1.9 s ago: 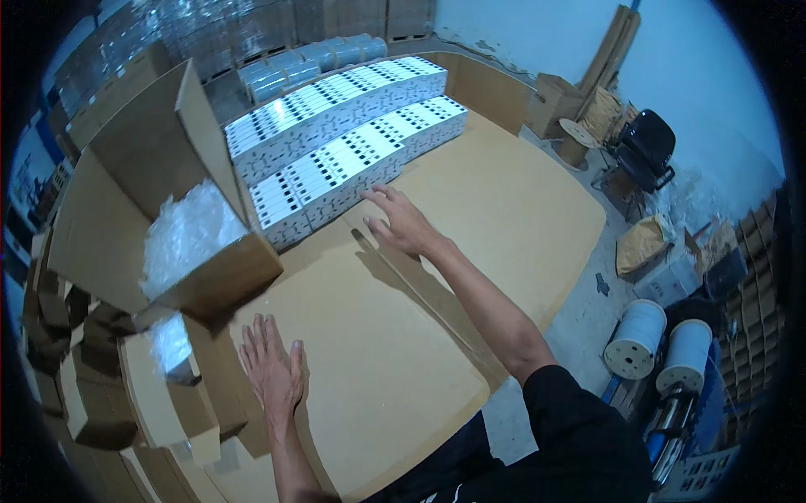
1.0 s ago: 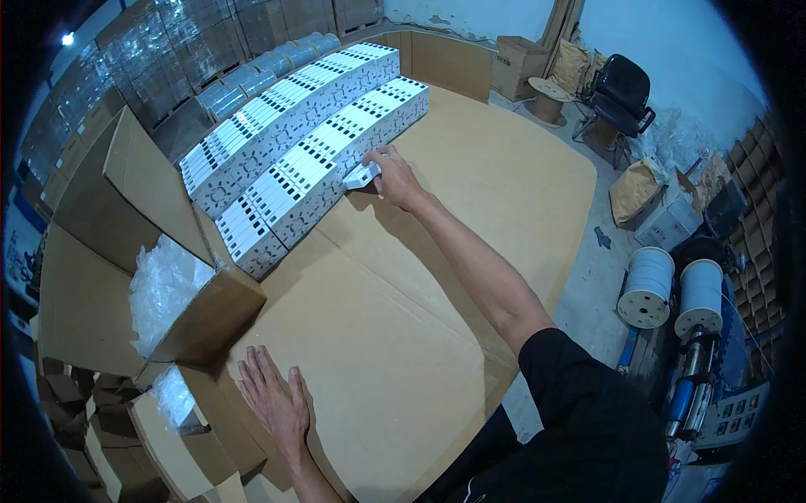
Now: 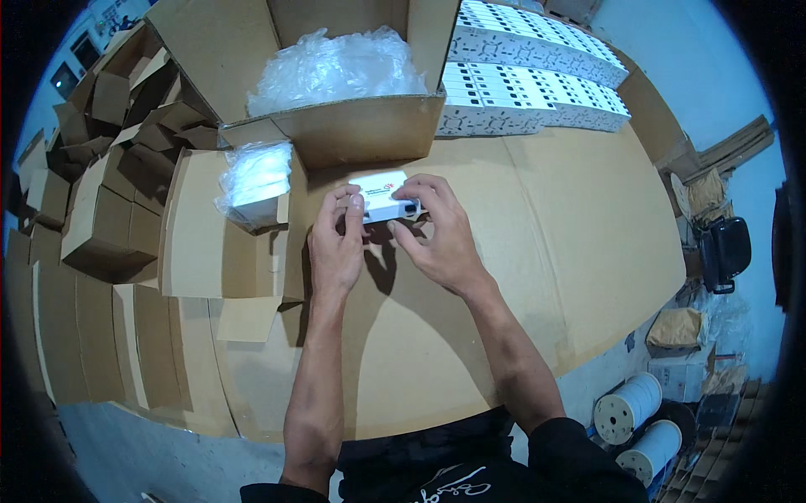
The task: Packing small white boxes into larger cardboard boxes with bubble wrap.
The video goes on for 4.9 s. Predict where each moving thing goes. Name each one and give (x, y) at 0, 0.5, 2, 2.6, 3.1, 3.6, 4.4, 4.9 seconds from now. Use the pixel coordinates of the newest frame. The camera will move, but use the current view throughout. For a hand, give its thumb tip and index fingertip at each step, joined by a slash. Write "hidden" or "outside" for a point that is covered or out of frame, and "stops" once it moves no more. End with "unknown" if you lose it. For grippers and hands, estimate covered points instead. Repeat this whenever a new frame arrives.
small white box with logo: (383, 197) (397, 200) stops
clear plastic bag: hidden hidden (344, 62) outside (373, 185) (404, 266) (424, 245) (418, 252)
left hand: (357, 199)/(356, 192) (374, 219)/(366, 192) (352, 58)/(342, 53) outside (329, 162)/(340, 169) (389, 249)/(379, 240) (395, 261)/(385, 255) (372, 247)/(381, 248)
right hand: (404, 220)/(405, 200) (422, 211)/(430, 179) (433, 227)/(430, 197) (430, 224)/(430, 199) (456, 221)/(444, 223) (432, 235)/(425, 241) (472, 220)/(461, 226) (470, 219)/(459, 225)

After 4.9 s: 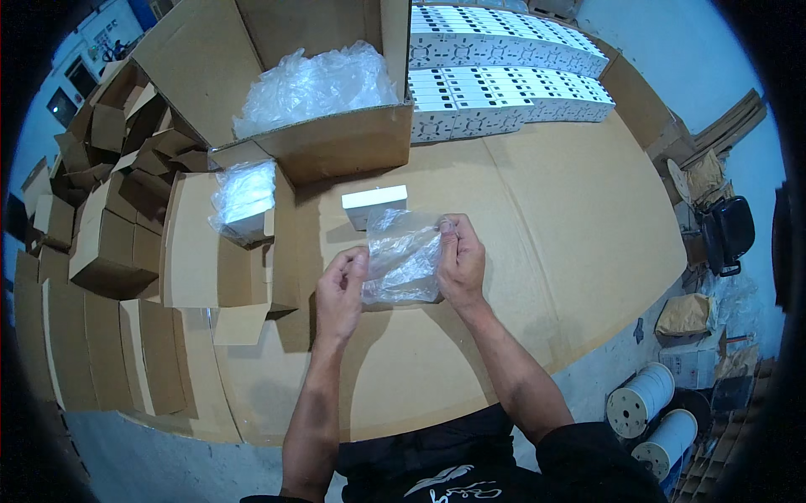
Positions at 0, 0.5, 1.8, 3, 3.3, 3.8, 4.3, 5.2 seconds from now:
clear plastic bag: (403, 257) (393, 270) (386, 262) (396, 266) (395, 267) (399, 262) (393, 263) (387, 258)
left hand: (358, 255)/(368, 256) (352, 250)/(356, 257) (392, 270)/(374, 247) (400, 278)/(384, 259) (402, 277)/(386, 258) (403, 275)/(387, 256) (395, 267)/(378, 252) (393, 266)/(373, 250)
right hand: (450, 222)/(441, 228) (423, 236)/(420, 233) (418, 231)/(413, 240) (419, 245)/(424, 219) (434, 235)/(437, 206) (437, 232)/(439, 218) (439, 234)/(443, 225) (430, 251)/(429, 247)

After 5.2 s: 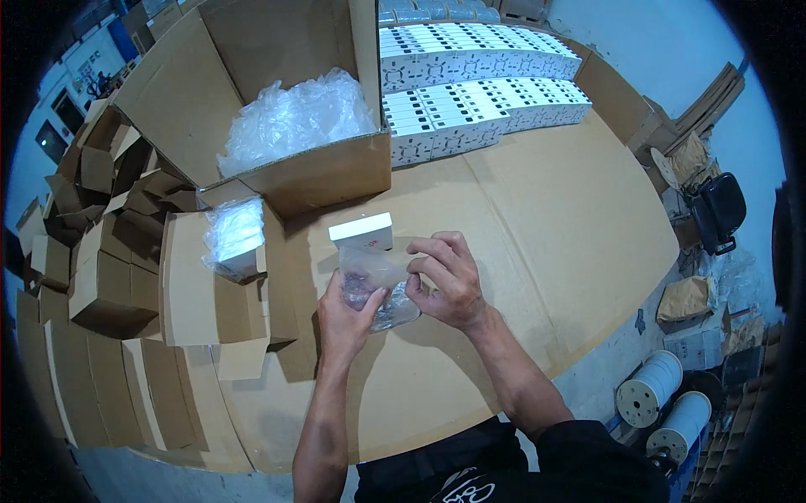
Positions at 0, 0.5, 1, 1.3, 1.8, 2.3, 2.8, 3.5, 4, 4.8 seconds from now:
small white box with logo: (361, 234) (361, 234) (361, 234) (361, 234) (361, 234) (361, 234) (367, 231) (375, 193) (375, 232) (364, 262)
left hand: (384, 290)/(364, 277) (385, 291)/(366, 275) (403, 306)/(378, 274) (401, 303)/(375, 269) (402, 311)/(378, 272) (399, 310)/(375, 279) (391, 307)/(365, 276) (387, 309)/(363, 276) (388, 308)/(361, 273) (349, 269)/(349, 260)
right hand: (419, 274)/(417, 271) (418, 272)/(416, 267) (410, 274)/(407, 260) (399, 275)/(396, 263) (396, 280)/(377, 271) (433, 199)/(416, 173) (393, 232)/(381, 211) (415, 198)/(424, 192) (407, 215)/(418, 207) (383, 251)/(376, 246)

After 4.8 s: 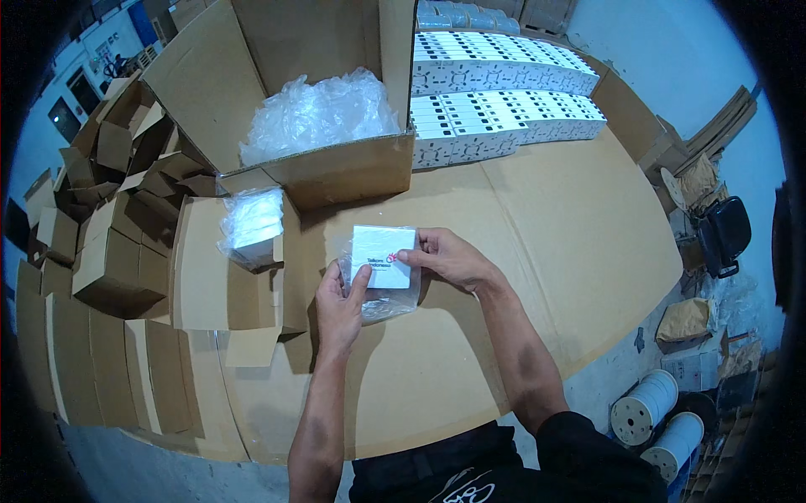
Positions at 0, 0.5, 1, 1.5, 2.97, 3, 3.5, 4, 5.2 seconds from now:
small white box with logo: (383, 258) (389, 282) (380, 266) (384, 273) (381, 269) (381, 269) (372, 219) (250, 238) (263, 257)
clear plastic bag: (380, 278) (385, 274) (378, 258) (382, 268) (382, 269) (382, 269) (372, 216) (247, 235) (261, 255)
left hand: (366, 265)/(366, 256) (344, 261)/(356, 252) (344, 259)/(348, 237) (368, 270)/(364, 265) (381, 273)/(371, 262) (382, 272)/(372, 262) (386, 306)/(362, 276) (390, 313)/(377, 286) (388, 316)/(369, 283)
right hand: (401, 249)/(394, 244) (404, 232)/(387, 240) (393, 267)/(382, 228) (399, 267)/(389, 254) (401, 261)/(392, 243) (402, 263)/(392, 245) (406, 222)/(399, 203) (283, 234)/(276, 215) (278, 252)/(281, 241)

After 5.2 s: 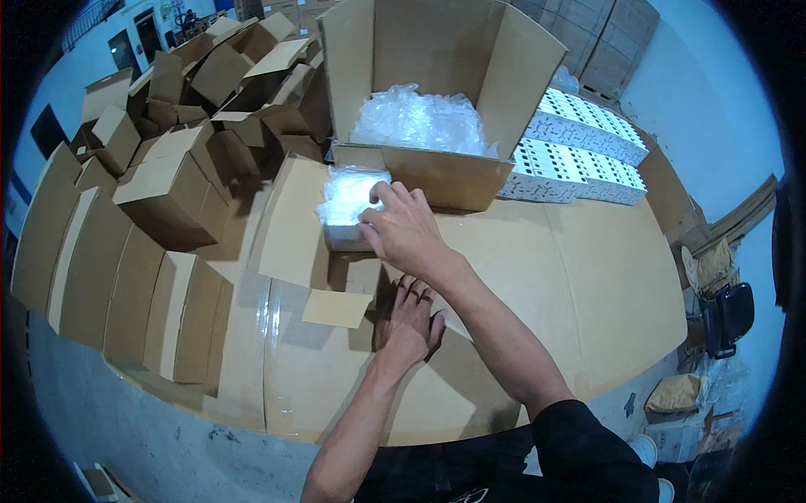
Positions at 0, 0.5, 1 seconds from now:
left hand: (443, 315)/(433, 282) (439, 296)/(438, 270) (438, 271)/(440, 250)
right hand: (367, 229)/(370, 221) (471, 236)/(475, 205) (570, 203)/(580, 180)

